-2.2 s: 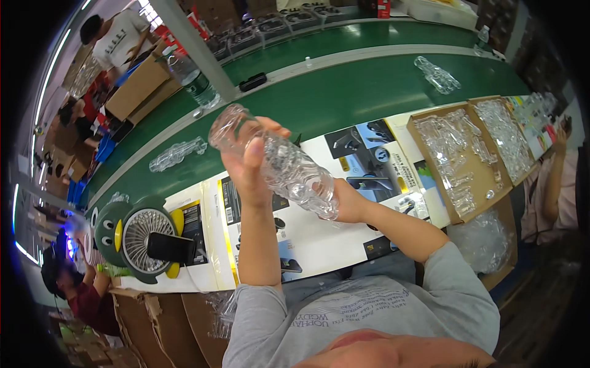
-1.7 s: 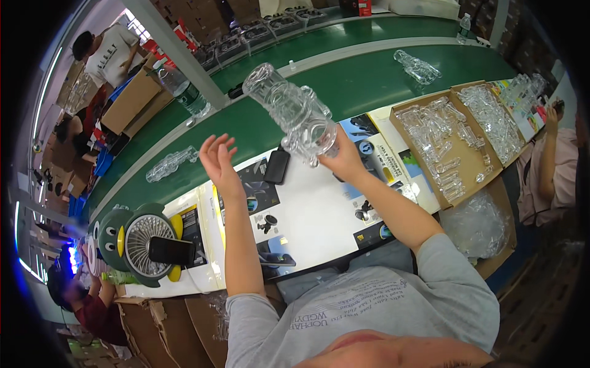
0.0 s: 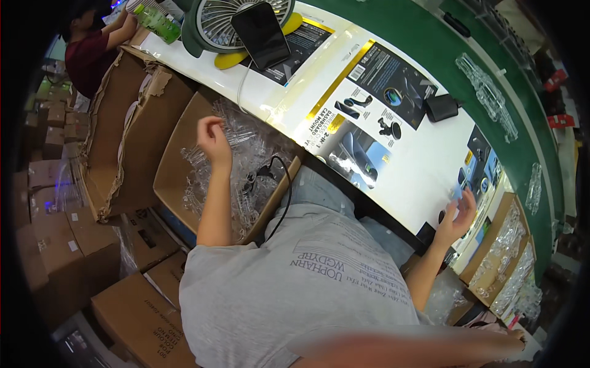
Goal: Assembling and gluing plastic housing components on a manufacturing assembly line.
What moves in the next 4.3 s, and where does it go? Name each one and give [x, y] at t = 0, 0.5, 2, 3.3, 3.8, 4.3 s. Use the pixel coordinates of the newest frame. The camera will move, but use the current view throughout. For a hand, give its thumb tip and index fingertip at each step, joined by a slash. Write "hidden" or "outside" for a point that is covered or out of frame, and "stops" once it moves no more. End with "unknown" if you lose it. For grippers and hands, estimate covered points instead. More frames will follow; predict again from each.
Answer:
clear plastic bag: [244, 161] [244, 154] [212, 148] [232, 158] [209, 158] [186, 132]
left hand: [218, 123]/[220, 118] [259, 103]/[260, 99] [177, 117]/[178, 117] [254, 126]/[256, 122] [193, 135]/[189, 141] [154, 111]/[157, 114]

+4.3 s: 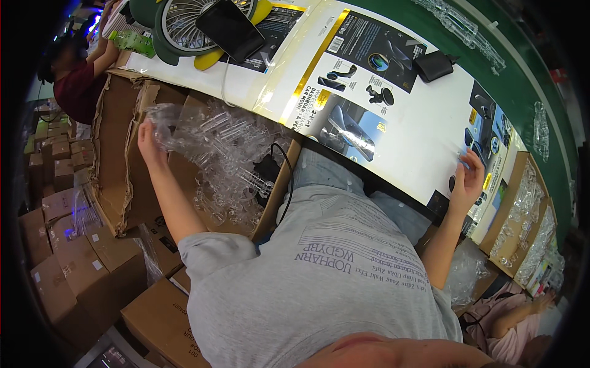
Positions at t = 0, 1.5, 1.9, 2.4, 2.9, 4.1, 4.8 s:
clear plastic bag: [184, 133] [236, 147] [243, 142] [229, 140] [210, 164] [462, 272] [463, 272]
left hand: [150, 120]/[154, 122] [247, 125]/[235, 126] [279, 97]/[279, 83] [215, 104]/[210, 107] [188, 129]/[187, 138] [238, 153]/[234, 132] [244, 141]/[249, 120]
right hand: [460, 166]/[468, 154] [460, 166]/[467, 154] [459, 165]/[466, 154] [461, 164]/[467, 153] [460, 172]/[449, 175] [455, 270]/[460, 275] [430, 262]/[437, 252]

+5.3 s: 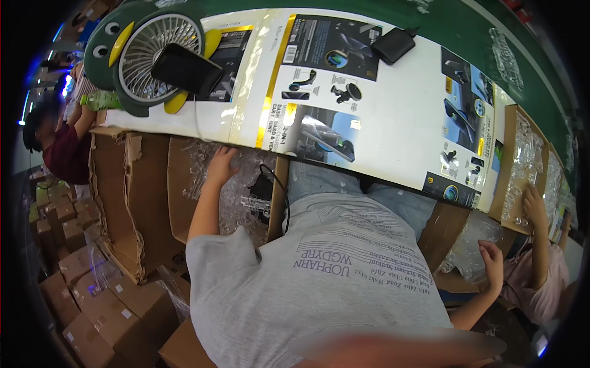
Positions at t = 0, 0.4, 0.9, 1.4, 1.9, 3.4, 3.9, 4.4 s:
black glue bottle: [394, 45] [394, 45] [383, 48] [405, 44] [484, 30] [524, 82] stops
clear plastic figure legs with round rim: hidden hidden hidden hidden [331, 42] [398, 66] [406, 73] [405, 74]
bunch of clear plastic leg parts: [224, 166] [213, 185] [240, 86] [274, 51] [259, 55] stops
left hand: [235, 169]/[235, 151] [205, 200]/[201, 177] [224, 123]/[207, 102] [275, 94]/[271, 58] [323, 61]/[308, 38] [411, 88]/[403, 46] [419, 101]/[414, 50] [419, 102]/[414, 51]
right hand: [483, 248]/[483, 238] [483, 215]/[479, 197] [405, 54]/[379, 35] [412, 62]/[412, 33] [490, 20]/outside [549, 64]/[531, 60] [544, 55]/[524, 57] unknown

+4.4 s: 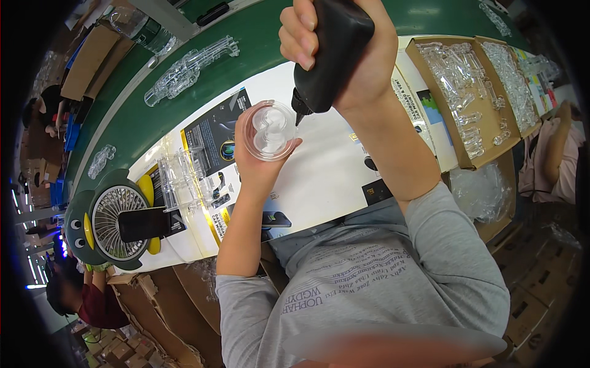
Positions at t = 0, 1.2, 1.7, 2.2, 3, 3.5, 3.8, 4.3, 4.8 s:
black glue bottle: [332, 55] [356, 47] [360, 43] [359, 46] [354, 51] [359, 51] [365, 53] [368, 57] [359, 61]
clear plastic figure legs with round rim: [271, 132] [273, 128] [273, 123] [273, 124] [271, 132] [274, 141] [280, 149] [289, 162] [297, 174]
left hand: [303, 142]/[263, 104] [293, 141]/[255, 113] [285, 139]/[252, 111] [276, 135]/[251, 108] [261, 134]/[251, 113] [265, 138]/[256, 118] [269, 142]/[266, 122] [276, 155]/[284, 133] [285, 166]/[296, 142]
right hand: outside/[317, 21] outside/[337, 11] outside/[345, 9] outside/[345, 9] outside/[333, 13] outside/[341, 9] outside/[345, 9] outside/[342, 18] outside/[329, 33]

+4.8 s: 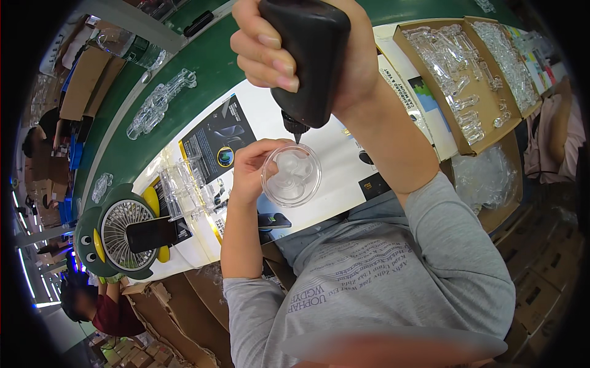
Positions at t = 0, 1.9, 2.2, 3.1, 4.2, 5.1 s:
black glue bottle: [307, 63] [276, 49] [267, 46] [330, 58] stops
clear plastic figure legs with round rim: [291, 175] [286, 172] [247, 149] [229, 162] [229, 162] [268, 132]
clear plastic figure torso with head and arms: hidden hidden [257, 16] [263, 31] [252, 93] [201, 126]
left hand: [276, 169]/[287, 144] [284, 154]/[292, 149] [236, 123]/[253, 114] [242, 111]/[238, 102] [243, 100]/[262, 93] [180, 132]/[193, 113]
right hand: outside/[283, 37] outside/[242, 25] [275, 65]/[262, 33] [274, 59]/[271, 65] [298, 135]/[275, 116] [281, 123]/[281, 116]

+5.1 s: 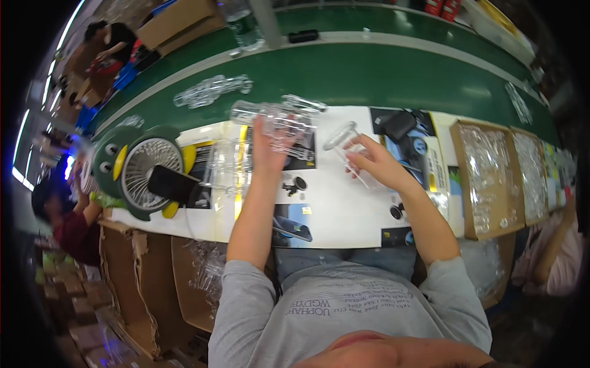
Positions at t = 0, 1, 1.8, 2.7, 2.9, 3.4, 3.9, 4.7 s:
clear plastic figure legs with round rim: [355, 155] [357, 163] [364, 164] [361, 171] [366, 168] [371, 170] [361, 173] [315, 62]
clear plastic figure torso with head and arms: [277, 122] [298, 131] [302, 133] [320, 99] [326, 96] [330, 95] [328, 98] [360, 61]
left hand: [256, 116]/[274, 108] [269, 119]/[293, 107] [275, 119]/[296, 109] [313, 60]/[301, 58] [318, 60]/[303, 54] [327, 58]/[311, 45] [331, 70]/[313, 45] [383, 80]/[391, 57]
right hand: [348, 155]/[347, 150] [341, 163]/[350, 168] [341, 165]/[349, 164] [336, 167]/[332, 148] [340, 163]/[336, 147] [344, 167]/[342, 149] [336, 171]/[333, 141] [340, 154]/[338, 152]

